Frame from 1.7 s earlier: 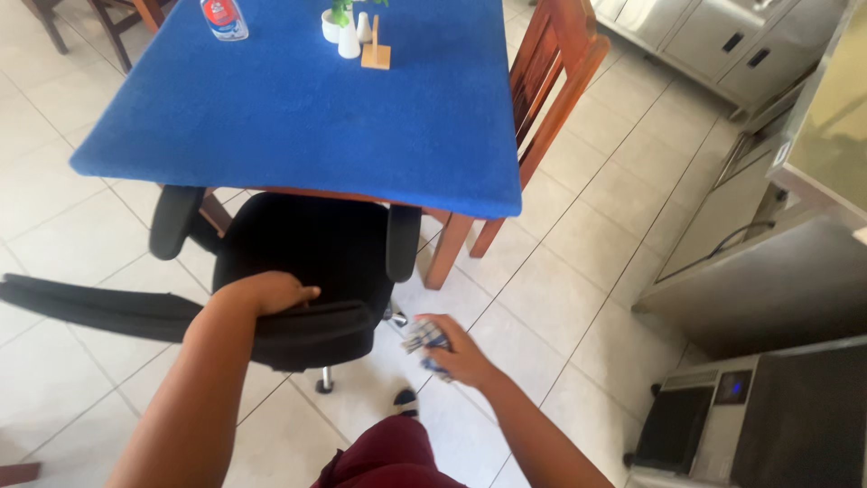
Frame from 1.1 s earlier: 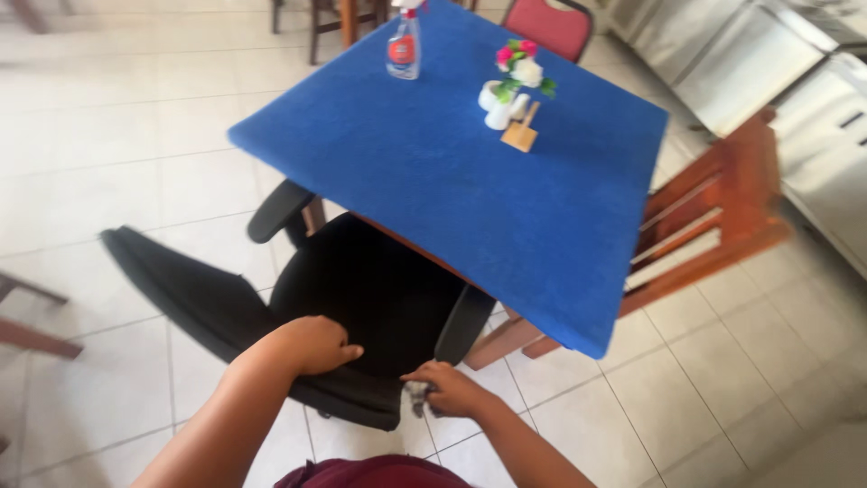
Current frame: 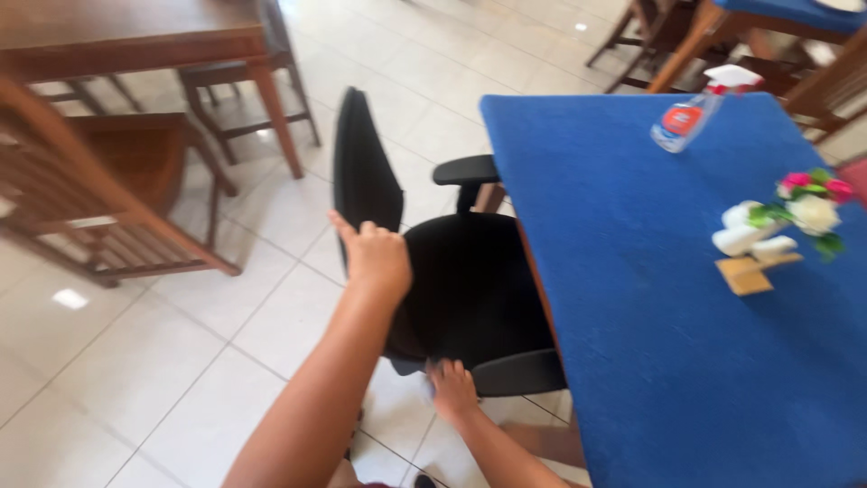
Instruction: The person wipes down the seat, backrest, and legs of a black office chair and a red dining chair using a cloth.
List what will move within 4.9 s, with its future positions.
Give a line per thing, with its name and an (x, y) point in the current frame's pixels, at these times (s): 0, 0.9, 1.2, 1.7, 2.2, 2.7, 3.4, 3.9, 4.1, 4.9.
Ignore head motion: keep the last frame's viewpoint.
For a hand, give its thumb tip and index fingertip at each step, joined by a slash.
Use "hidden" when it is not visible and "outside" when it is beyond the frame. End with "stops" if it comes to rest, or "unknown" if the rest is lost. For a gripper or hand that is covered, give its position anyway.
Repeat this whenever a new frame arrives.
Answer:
checkered cleaning cloth: (432, 378) (507, 367) (487, 375) (500, 365) (515, 356) (531, 355) (523, 356) (466, 374) (470, 330) (333, 195)
left hand: (396, 257)/(385, 249) (385, 261)/(376, 261) (391, 264)/(380, 261) (391, 263)/(380, 258) (386, 268)/(377, 266) (386, 266)/(377, 267) (384, 268)/(374, 271) (382, 266)/(377, 264) (408, 256)/(395, 246) (223, 240)/(227, 216)
right hand: (437, 386)/(429, 366) (521, 372)/(507, 349) (507, 383)/(500, 353) (512, 385)/(506, 352) (514, 370)/(510, 344) (532, 374)/(527, 347) (510, 370)/(516, 347) (481, 356)/(485, 342) (490, 315)/(493, 301) (341, 206)/(323, 179)

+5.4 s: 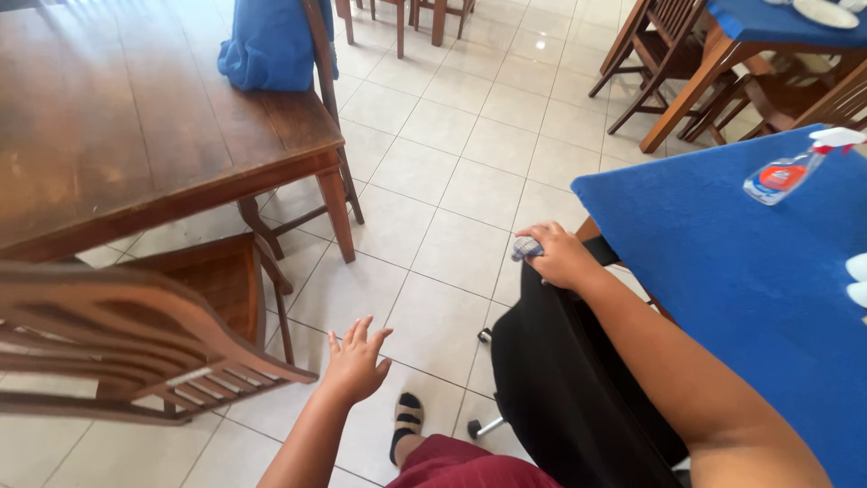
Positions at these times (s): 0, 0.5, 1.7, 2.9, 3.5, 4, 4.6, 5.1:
checkered cleaning cloth: (526, 248) (523, 251) (497, 165) (582, 360) (554, 281) (636, 444) (557, 276) (563, 190)
black office chair: (576, 380) (566, 361) (599, 407) (599, 407) (605, 405) (593, 399) (607, 430) (607, 430)
left hand: (386, 362)/(385, 331) (411, 269)/(418, 249) (489, 178)/(501, 172) (528, 287)/(584, 274) (527, 288)/(560, 281) (529, 286)/(554, 278) (527, 149)/(530, 161) (476, 95)/(468, 103)
right hand: (527, 258)/(519, 236) (524, 255)/(518, 248) (500, 168)/(503, 148) (573, 387)/(590, 350) (519, 268)/(560, 270) (622, 399)/(659, 441) (551, 259)/(570, 270) (549, 176)/(561, 182)

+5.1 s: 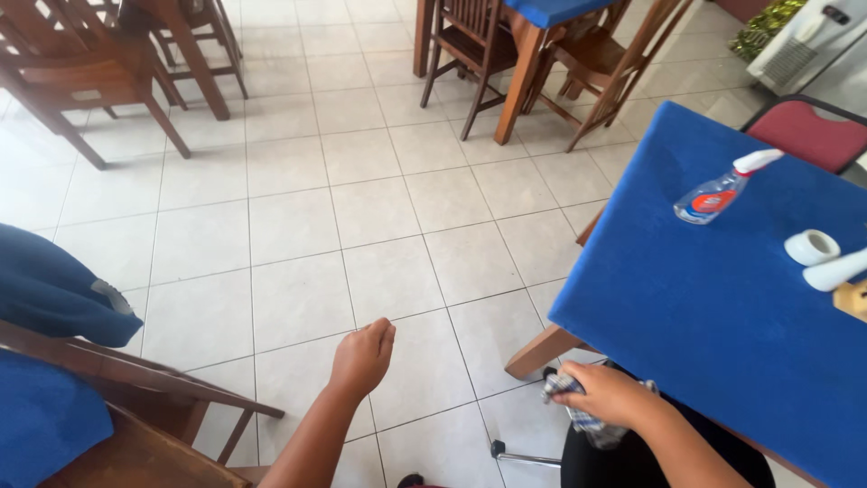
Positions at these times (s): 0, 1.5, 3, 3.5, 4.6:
checkered cleaning cloth: (583, 407) (491, 128) (587, 9) outside (661, 45)
left hand: (390, 323)/(382, 332) (481, 131)/(478, 133) (579, 3)/outside outside (645, 47)/(641, 47)
right hand: (555, 395)/(564, 381) (504, 131)/(502, 112) (596, 10)/(597, 7) outside (664, 37)/(652, 42)

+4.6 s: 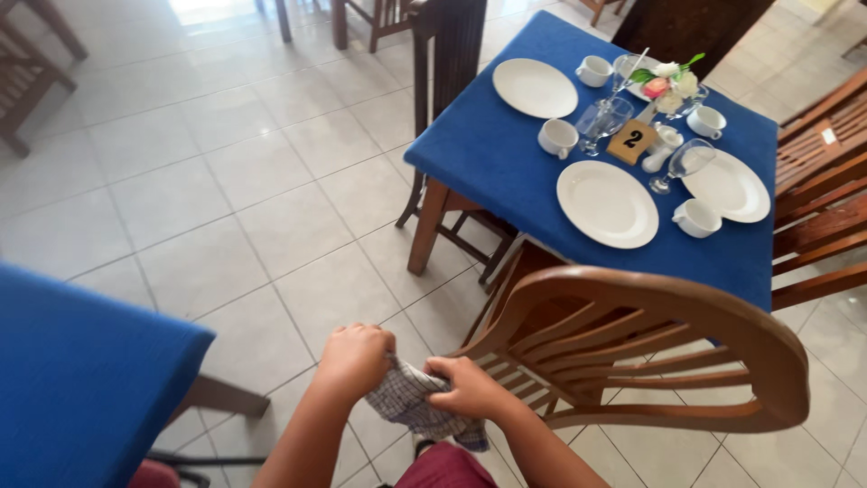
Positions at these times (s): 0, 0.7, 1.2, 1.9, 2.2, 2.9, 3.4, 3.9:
checkered cleaning cloth: (417, 403) (483, 455) (422, 408) outside (213, 456) (234, 447) (242, 435) (238, 431)
left hand: (384, 359)/(387, 354) outside outside outside outside outside outside outside
right hand: (432, 401)/(427, 382) (498, 453)/(484, 444) (441, 414)/(429, 396) outside outside/(185, 470) (229, 449)/(235, 415) (232, 462)/(235, 426) (245, 434)/(240, 411)

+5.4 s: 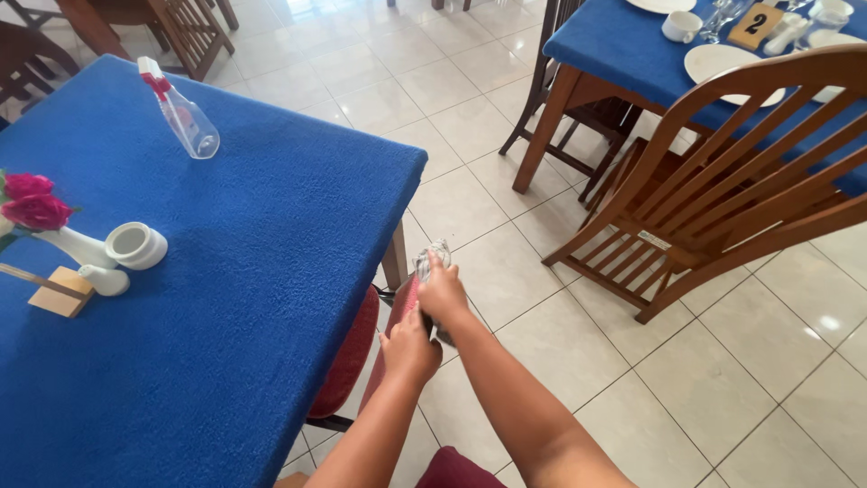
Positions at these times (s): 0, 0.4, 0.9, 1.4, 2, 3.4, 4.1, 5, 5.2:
checkered cleaning cloth: (433, 263) (433, 263) (425, 261) (413, 341) (414, 339) (440, 264) (433, 261) (447, 309) (413, 435)
left hand: (434, 343)/(417, 301) (434, 337)/(415, 296) (429, 333)/(409, 302) (319, 428)/(334, 376) (298, 422)/(313, 376) (291, 431)/(314, 382) (436, 375)/(421, 315) (436, 348)/(423, 309) (434, 348)/(420, 309)
right hand: (425, 284)/(434, 249) (423, 249)/(418, 242) (415, 289)/(428, 253) (397, 375)/(411, 345) (395, 365)/(411, 340) (436, 286)/(436, 258) (429, 272)/(435, 241) (439, 321)/(430, 306) (436, 373)/(414, 361)

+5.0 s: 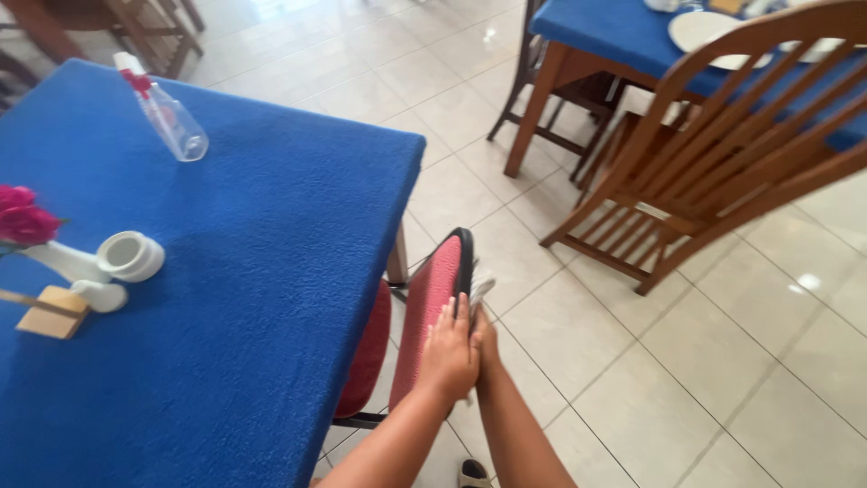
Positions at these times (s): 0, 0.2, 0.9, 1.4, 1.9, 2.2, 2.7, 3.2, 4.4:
checkered cleaning cloth: (480, 296) (455, 425) (450, 340) (460, 266) (470, 264) (470, 254) (461, 275) (469, 272) (461, 324)
left hand: (478, 336)/(461, 297) (476, 336)/(457, 297) (360, 362)/(334, 320) (365, 366)/(338, 323) (368, 359)/(342, 319) (369, 358)/(344, 319) (367, 361)/(339, 319) (372, 360)/(347, 319) (369, 351)/(338, 310)
right hand: (472, 309)/(460, 293) (473, 361)/(448, 351) (453, 345)/(445, 310) (464, 269)/(461, 239) (471, 243)/(467, 233) (458, 235)/(451, 244) (454, 289)/(454, 270) (471, 273)/(462, 252) (460, 342)/(463, 303)

